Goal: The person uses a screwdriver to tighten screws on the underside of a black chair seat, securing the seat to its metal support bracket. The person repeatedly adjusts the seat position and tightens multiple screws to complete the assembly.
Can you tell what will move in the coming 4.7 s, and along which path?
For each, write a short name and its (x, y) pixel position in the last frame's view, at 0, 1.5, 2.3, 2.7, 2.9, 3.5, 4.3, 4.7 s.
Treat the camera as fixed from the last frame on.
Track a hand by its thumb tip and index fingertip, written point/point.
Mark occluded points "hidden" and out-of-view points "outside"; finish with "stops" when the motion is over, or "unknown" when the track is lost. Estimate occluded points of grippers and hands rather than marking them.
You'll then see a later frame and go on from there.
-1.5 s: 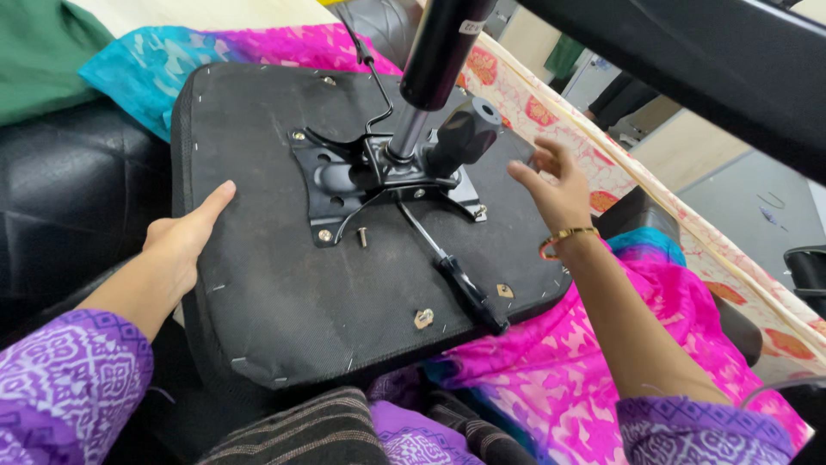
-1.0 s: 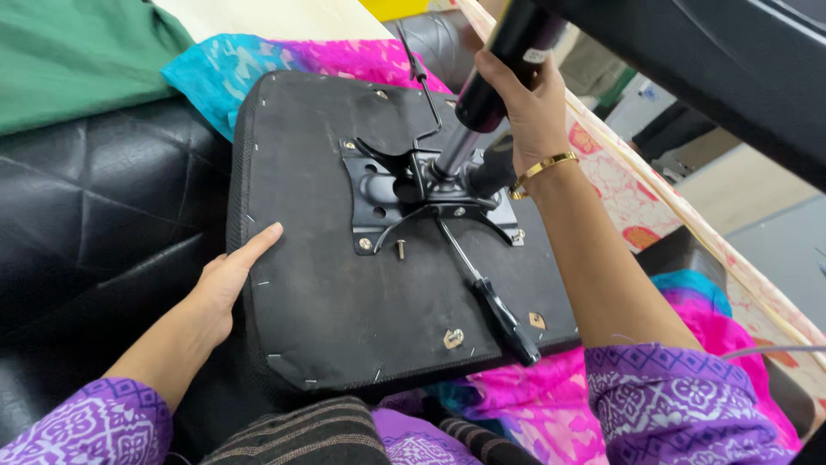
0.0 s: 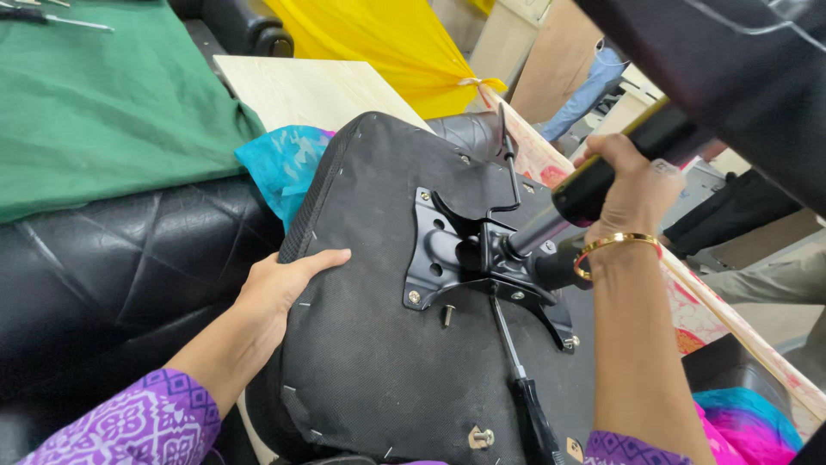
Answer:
black office chair seat with base: (445, 291) (500, 316) (474, 300) stops
black-handled screwdriver: (525, 393) (525, 393) (564, 396) (591, 392) (599, 397) (617, 400) (754, 339) (748, 333)
small silver screw: (570, 344) (570, 344) (570, 344) (570, 344) (570, 344) hidden hidden (673, 356)
left hand: (344, 254)/(328, 255) (396, 262)/(360, 226) (492, 358)/(483, 302) (552, 378)/(550, 331) (574, 382)/(576, 347) (588, 372)/(569, 369) (578, 377)/(581, 372) (589, 380)/(584, 372)
right hand: (596, 136)/(613, 138) (570, 200)/(645, 211) (566, 425)/(589, 406) (580, 414)/(598, 397) (579, 412)/(600, 395) (608, 414)/(661, 412) (740, 312)/(797, 306) (721, 310)/(770, 305)

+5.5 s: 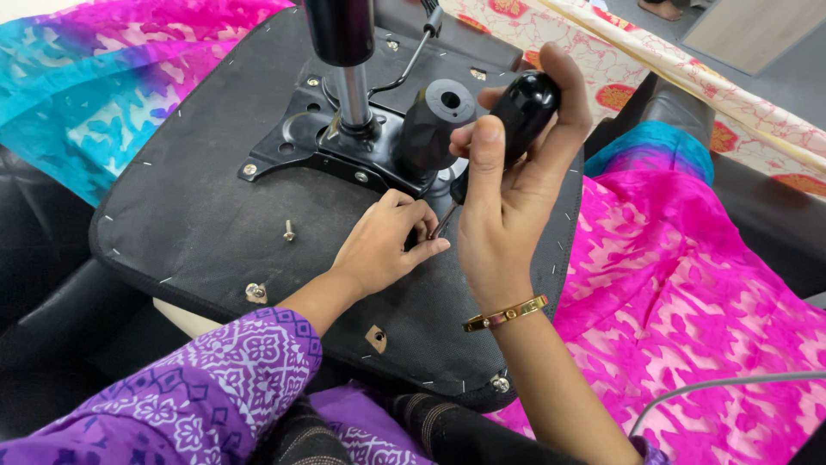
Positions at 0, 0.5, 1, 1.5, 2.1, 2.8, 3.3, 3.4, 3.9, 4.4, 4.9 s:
black-handled screwdriver: (497, 152) (477, 153) (486, 158) (474, 156) (464, 169) (449, 174) (441, 167) (444, 172) (427, 164) (445, 165) (452, 167)
left hand: (446, 247)/(428, 234) (436, 247)/(422, 235) (437, 250)/(426, 236) (432, 257)/(420, 242) (429, 252)/(418, 238) (432, 248)/(422, 234) stops
right hand: (489, 117)/(552, 69) (486, 112)/(547, 64) (510, 93)/(573, 62) (468, 126)/(541, 75) (474, 120)/(558, 73) (464, 117)/(520, 89) (463, 73)/(517, 76) (461, 73)/(512, 75) (456, 98)/(465, 57) (496, 121)/(497, 81) (471, 90)/(512, 67)

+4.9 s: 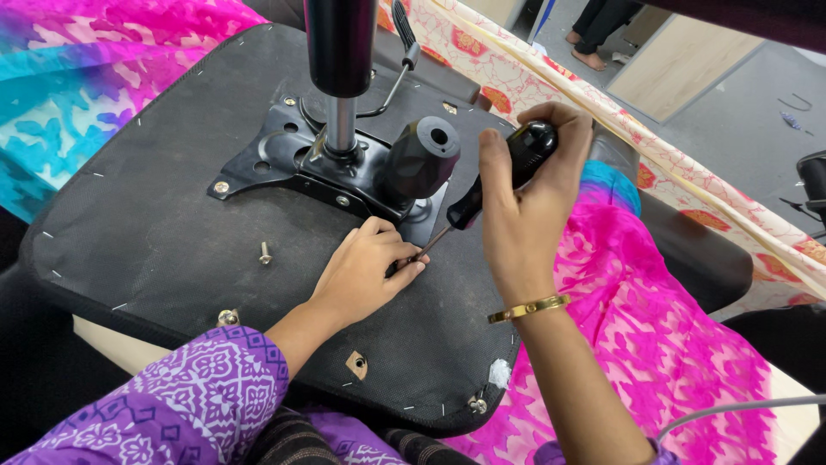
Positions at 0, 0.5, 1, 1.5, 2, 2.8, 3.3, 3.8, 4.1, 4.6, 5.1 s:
black-handled screwdriver: (475, 198) (466, 195) (455, 198) (454, 190) (464, 185) (465, 206) (451, 211) (449, 203) (462, 211) stops
left hand: (423, 268)/(417, 261) (420, 268)/(419, 261) (459, 235)/(443, 187) (460, 219)/(467, 186) (461, 214)/(446, 175) (489, 242)/(472, 180) (473, 232)/(465, 194) (473, 226)/(456, 194) (481, 225)/(468, 196) (479, 235)/(468, 203) (482, 233)/(468, 196)
right hand: (493, 128)/(532, 112) (480, 137)/(493, 99) (477, 140)/(480, 135) (487, 171)/(493, 108) (486, 167)/(509, 122) (470, 168)/(527, 145) (464, 189)/(507, 151) (470, 188)/(496, 139) (475, 167)/(524, 147) (463, 173)/(512, 149) (471, 180)/(509, 148)

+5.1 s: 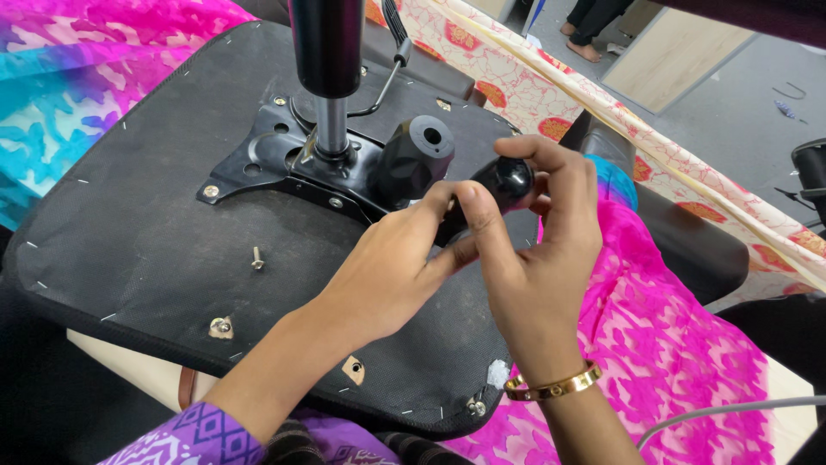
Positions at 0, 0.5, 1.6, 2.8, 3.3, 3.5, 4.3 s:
black-handled screwdriver: (458, 214) (458, 212) (453, 221) (468, 224) (461, 228) (465, 224) (472, 230)
left hand: (480, 238)/(465, 199) (479, 234)/(467, 198) (479, 240)/(465, 193) (492, 244)/(475, 207) (481, 248)/(472, 216) (487, 241)/(474, 212) (489, 262)/(482, 214)
right hand: (468, 184)/(507, 151) (484, 194)/(513, 154) (467, 190)/(504, 160) (481, 187)/(518, 165) (465, 190)/(522, 166) (491, 213)/(519, 154) (482, 217)/(545, 173)

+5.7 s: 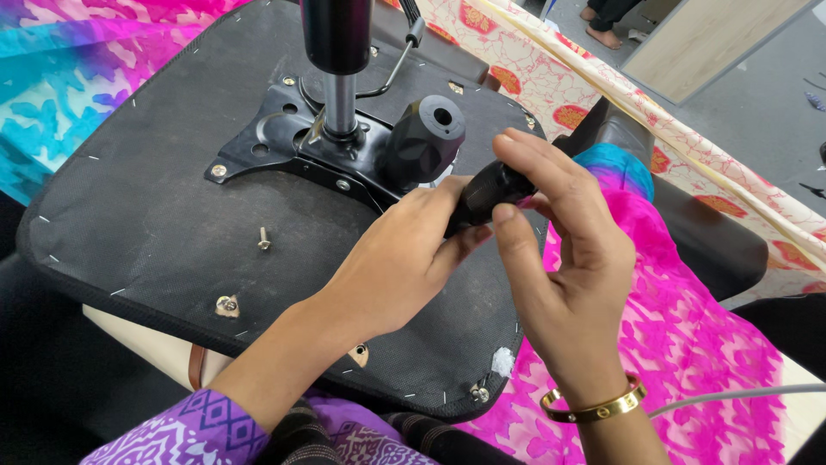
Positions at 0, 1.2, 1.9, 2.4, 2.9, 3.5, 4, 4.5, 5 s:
left hand: (484, 234)/(477, 192) (479, 241)/(480, 202) (487, 239)/(484, 212) (489, 230)/(476, 203) (489, 231)/(476, 187) (489, 230)/(476, 189) (491, 237)/(477, 204) stops
right hand: (498, 211)/(514, 145) (476, 203)/(514, 150) (480, 191)/(513, 149) (485, 179)/(528, 143) (483, 184)/(516, 131) (477, 184)/(515, 145) (481, 199)/(511, 153) (501, 207)/(505, 163) (499, 222)/(514, 163)

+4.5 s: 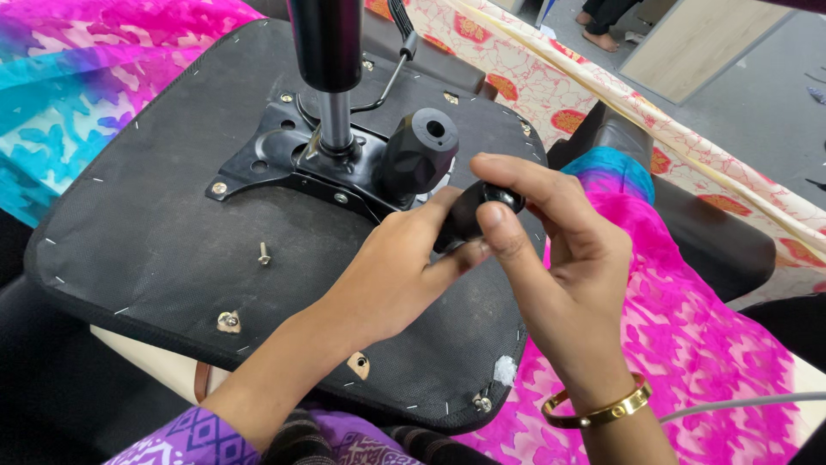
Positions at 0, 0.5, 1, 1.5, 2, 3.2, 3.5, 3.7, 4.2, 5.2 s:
black-handled screwdriver: (457, 225) (456, 225) (467, 238) (450, 230) (436, 214) (460, 227) (453, 224) (461, 223) (465, 225) (451, 217)
left hand: (487, 248)/(472, 218) (480, 249)/(472, 216) (483, 263)/(482, 220) (475, 256)/(461, 224) (456, 240)/(447, 210) (471, 249)/(464, 233) (474, 245)/(465, 223) (474, 247)/(474, 218) (492, 247)/(482, 214) (486, 237)/(469, 210)
right hand: (486, 216)/(489, 174) (486, 231)/(498, 174) (478, 230)/(507, 179) (495, 245)/(496, 182) (465, 227)/(461, 154) (458, 201)/(505, 165) (463, 215)/(489, 164) (463, 191)/(504, 162) (468, 202)/(512, 165) (471, 215)/(487, 164)

